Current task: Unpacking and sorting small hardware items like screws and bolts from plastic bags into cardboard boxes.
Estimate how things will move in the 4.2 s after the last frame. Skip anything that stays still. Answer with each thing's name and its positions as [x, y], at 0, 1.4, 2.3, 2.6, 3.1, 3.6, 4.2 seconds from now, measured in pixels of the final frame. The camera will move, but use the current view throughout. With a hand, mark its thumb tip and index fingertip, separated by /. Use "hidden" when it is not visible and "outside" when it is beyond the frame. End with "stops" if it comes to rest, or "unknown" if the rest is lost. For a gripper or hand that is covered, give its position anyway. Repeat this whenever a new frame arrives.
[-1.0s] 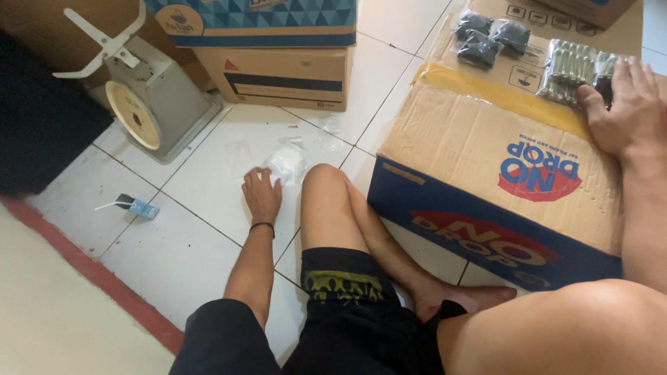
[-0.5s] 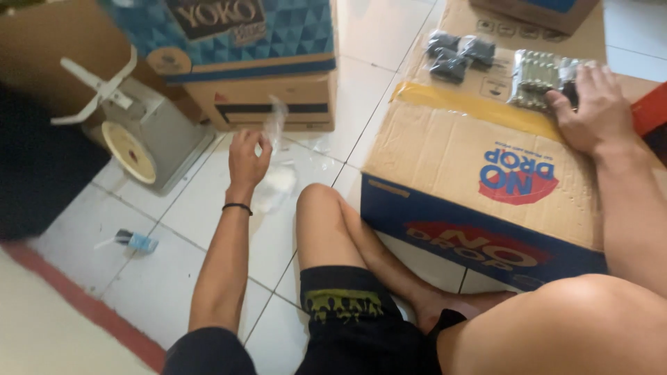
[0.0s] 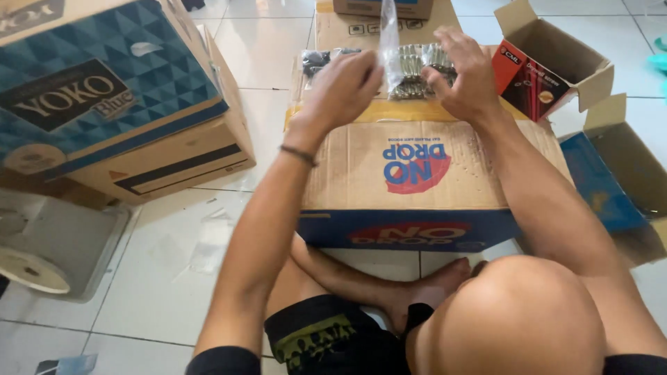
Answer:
small clear plastic bag: [389, 47] [423, 78] [405, 60] [401, 61] [397, 64] [403, 59] [419, 44]
left hand: [380, 68]/[370, 89] [394, 60]/[391, 69] [367, 47]/[367, 59] [364, 46]/[365, 59] [365, 46]/[366, 57] [366, 49]/[366, 63] [423, 89]/[423, 32]
right hand: [426, 70]/[435, 31] [429, 75]/[425, 68] [431, 73]/[431, 61] [428, 74]/[423, 57] [431, 72]/[418, 55] [442, 56]/[451, 21] [428, 38]/[432, 0]

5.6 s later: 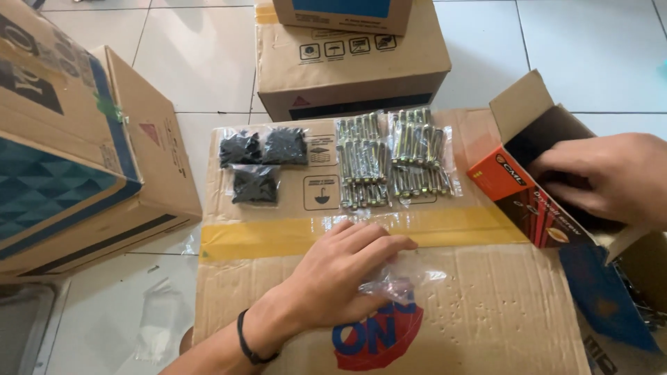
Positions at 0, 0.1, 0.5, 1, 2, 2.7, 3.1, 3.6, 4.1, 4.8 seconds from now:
small clear plastic bag: [399, 282] [404, 278] [410, 272] [397, 252] [419, 259] [414, 260] [409, 270] [411, 268] [386, 251] [416, 240]
left hand: [389, 289]/[411, 246] [383, 288]/[411, 244] [407, 284]/[416, 241] [414, 277]/[409, 228] [423, 284]/[416, 249] [421, 290]/[416, 249] [420, 300]/[417, 257] [424, 308]/[418, 257] [412, 288]/[406, 247] [410, 268]/[411, 221]
right hand: [546, 186]/[533, 179] [549, 189]/[531, 172] [550, 181]/[541, 176] [578, 157]/[579, 154] [551, 176]/[550, 160] [526, 194]/[534, 167] [548, 180]/[548, 173] [448, 288]/[448, 275] [528, 153]/[536, 163] [505, 182]/[522, 174]

